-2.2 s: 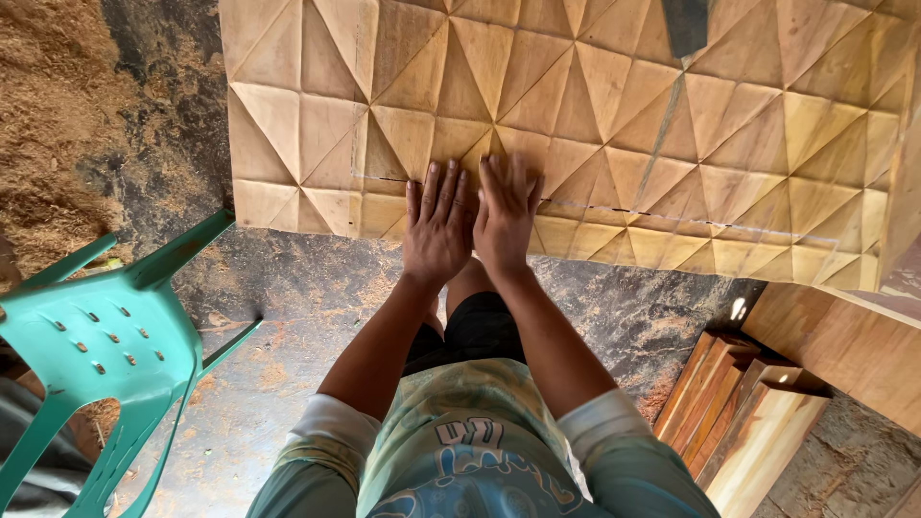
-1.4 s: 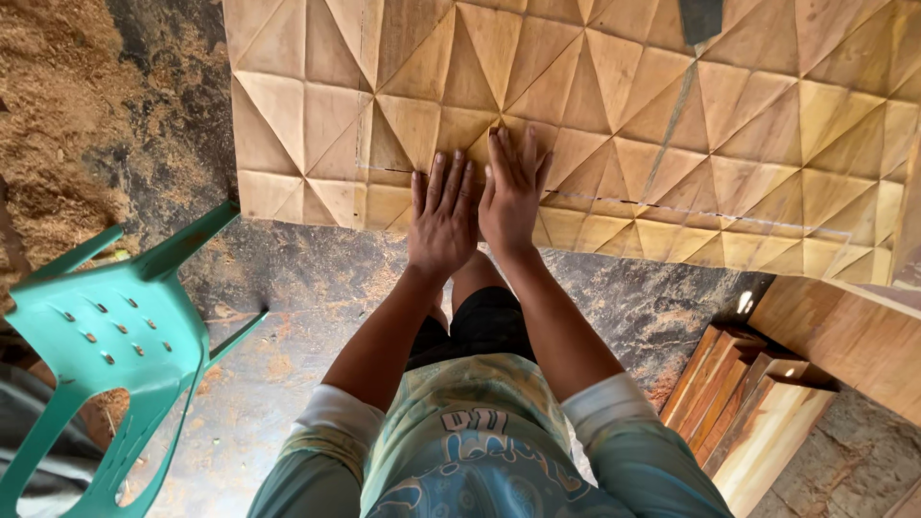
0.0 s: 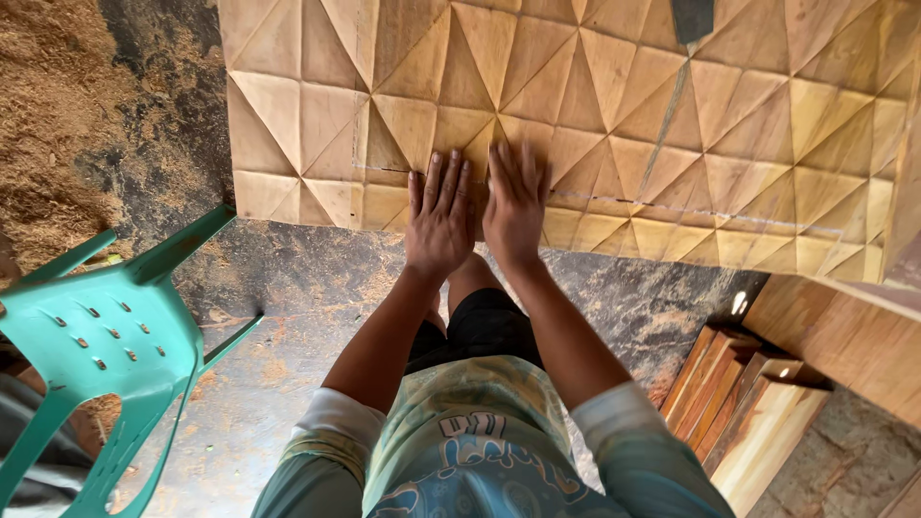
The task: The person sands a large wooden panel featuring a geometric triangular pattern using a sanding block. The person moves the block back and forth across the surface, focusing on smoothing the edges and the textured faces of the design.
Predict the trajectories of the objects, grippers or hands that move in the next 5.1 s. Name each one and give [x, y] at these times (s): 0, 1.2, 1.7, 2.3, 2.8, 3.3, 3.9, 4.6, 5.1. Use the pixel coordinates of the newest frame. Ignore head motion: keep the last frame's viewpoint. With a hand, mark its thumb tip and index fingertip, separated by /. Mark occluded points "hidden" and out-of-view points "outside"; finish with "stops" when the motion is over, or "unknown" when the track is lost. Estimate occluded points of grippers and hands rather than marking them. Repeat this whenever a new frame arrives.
small folded reddish-brown sandpaper: hidden hidden hidden hidden hidden [525, 210] [537, 254] [519, 200] [523, 194]
left hand: [471, 206]/[462, 163] [468, 206]/[462, 161] [474, 204]/[463, 160] [461, 184]/[465, 144] [460, 188]/[464, 148] [456, 197]/[460, 152] [418, 228]/[437, 192] [519, 216]/[514, 191] [541, 271]/[501, 238]
right hand: [494, 183]/[493, 150] [506, 188]/[499, 156] [497, 193]/[499, 157] [494, 190]/[499, 155] [487, 220]/[493, 183] [532, 225]/[529, 213] [552, 262]/[543, 258] [528, 227]/[524, 199] [531, 222]/[522, 191]

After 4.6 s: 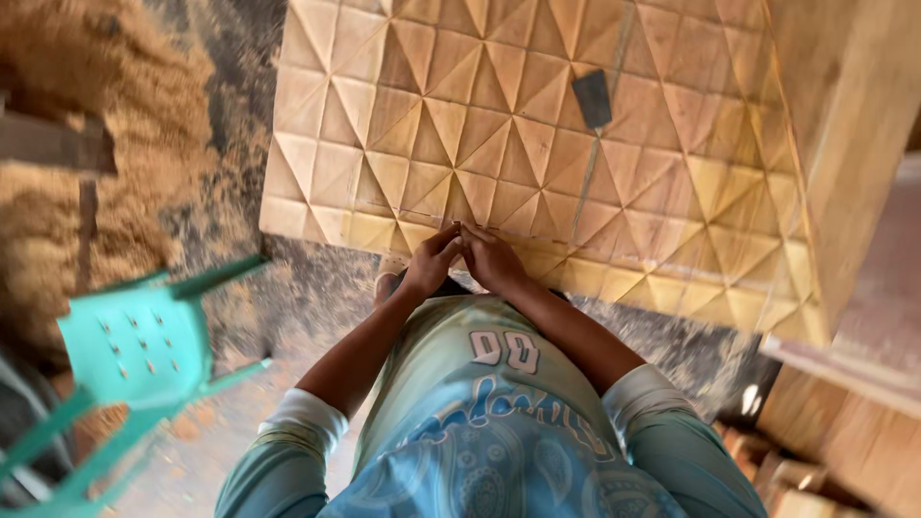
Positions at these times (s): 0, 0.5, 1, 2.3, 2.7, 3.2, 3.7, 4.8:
small folded reddish-brown sandpaper: [458, 227] [465, 227] [458, 206] [463, 219] [459, 203] [455, 197] [462, 210] [467, 224]
left hand: [457, 239]/[458, 224] [479, 289]/[448, 261] [486, 297]/[452, 263] [480, 296]/[450, 261] stops
right hand: [462, 247]/[461, 226] [472, 249]/[465, 225] [470, 240]/[464, 215] [471, 234]/[461, 214] [471, 233]/[465, 210] [469, 227]/[458, 200] [468, 226]/[458, 200] [471, 239]/[460, 213]

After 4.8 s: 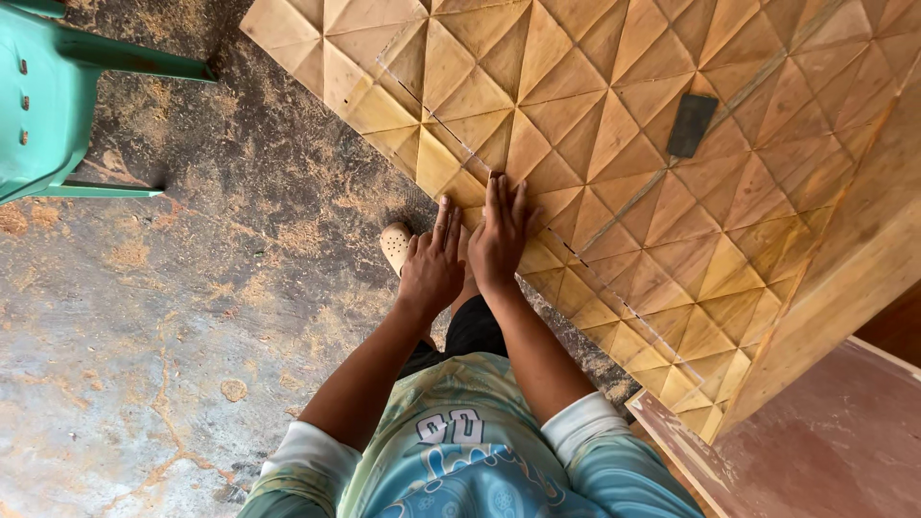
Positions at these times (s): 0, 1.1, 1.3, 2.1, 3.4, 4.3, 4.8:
small folded reddish-brown sandpaper: [495, 177] [480, 182] [478, 187] [474, 172] [480, 163] [492, 174] [472, 161]
right hand: [489, 196]/[496, 161] [498, 200]/[480, 175] [503, 203]/[474, 182] [502, 194]/[477, 172] [482, 167]/[498, 170] [475, 169]/[493, 170] [471, 175]/[492, 172]

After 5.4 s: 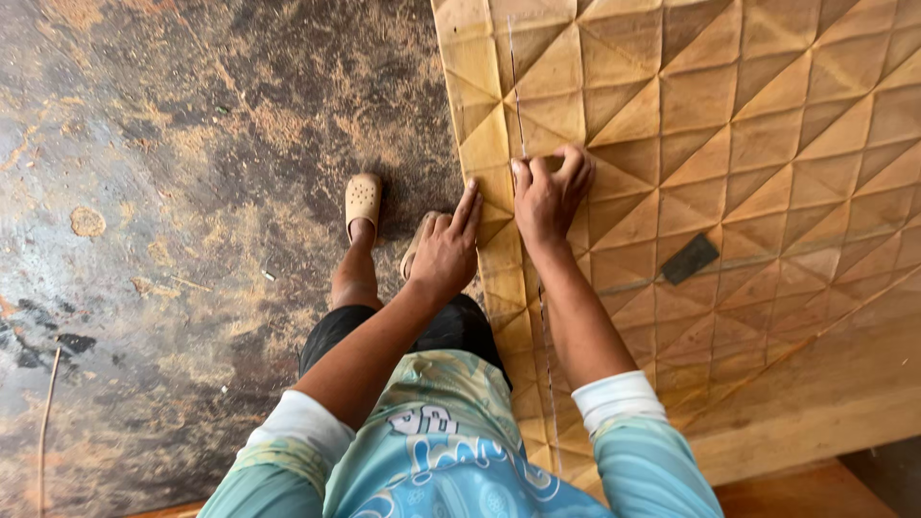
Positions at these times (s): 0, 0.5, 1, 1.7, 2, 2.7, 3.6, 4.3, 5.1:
small folded reddish-brown sandpaper: [527, 161] [527, 196] [532, 166] [531, 183] [531, 187] [551, 187] [519, 185] hidden hidden
left hand: [463, 244]/[472, 193] [464, 243]/[474, 194] [463, 242]/[474, 194] [462, 241]/[474, 193] [465, 242]/[475, 193] [465, 247]/[475, 197] [492, 233]/[492, 191] stops
right hand: [517, 171]/[533, 178] [520, 179]/[536, 187] [524, 178]/[542, 191] [529, 175]/[546, 188] [526, 183]/[541, 192] [561, 161]/[565, 172] [526, 209]/[525, 184] [487, 222]/[518, 183] [478, 224]/[515, 179]

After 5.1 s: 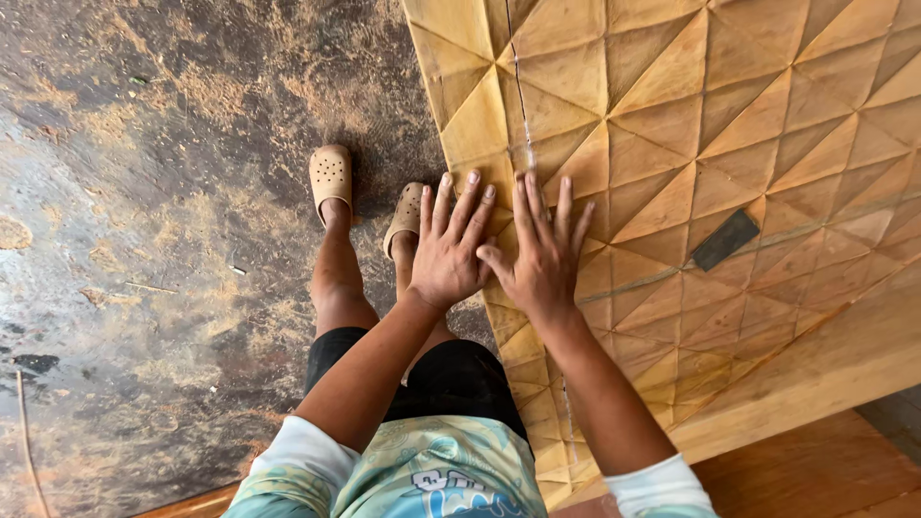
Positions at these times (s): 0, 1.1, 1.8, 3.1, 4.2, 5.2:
small folded reddish-brown sandpaper: hidden [565, 143] [589, 140] [577, 152] [461, 253] [581, 219]
left hand: [495, 239]/[491, 186] [475, 253]/[479, 194] [456, 207]/[468, 140] [474, 180]/[485, 114] [434, 259]/[448, 224] [585, 190]/[596, 221]
right hand: [474, 230]/[517, 162] [458, 191]/[556, 161] [466, 149]/[570, 154] [483, 146]/[583, 144] [457, 271]/[459, 254] [614, 290]/[634, 311]

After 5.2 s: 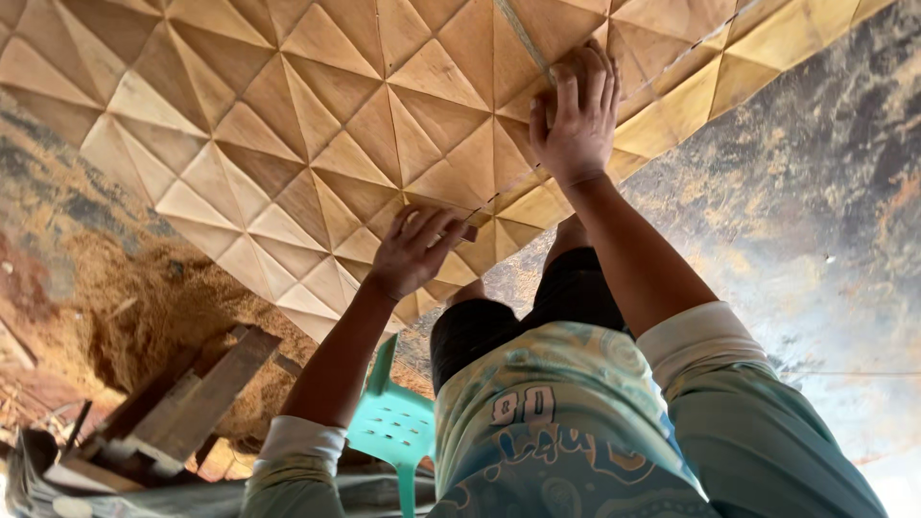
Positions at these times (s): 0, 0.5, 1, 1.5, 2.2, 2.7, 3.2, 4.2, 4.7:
small folded reddish-brown sandpaper: [469, 232] [463, 218] [486, 218] [466, 220] [469, 224] [486, 226] [461, 223] [484, 222] [455, 205]
left hand: [449, 240]/[465, 222] [441, 231]/[462, 220] [449, 242]/[472, 223] [446, 253]/[472, 226] [451, 260]/[476, 229] [458, 264]/[483, 227] [434, 236]/[457, 225] [458, 221]/[468, 215] [456, 211]/[468, 206]

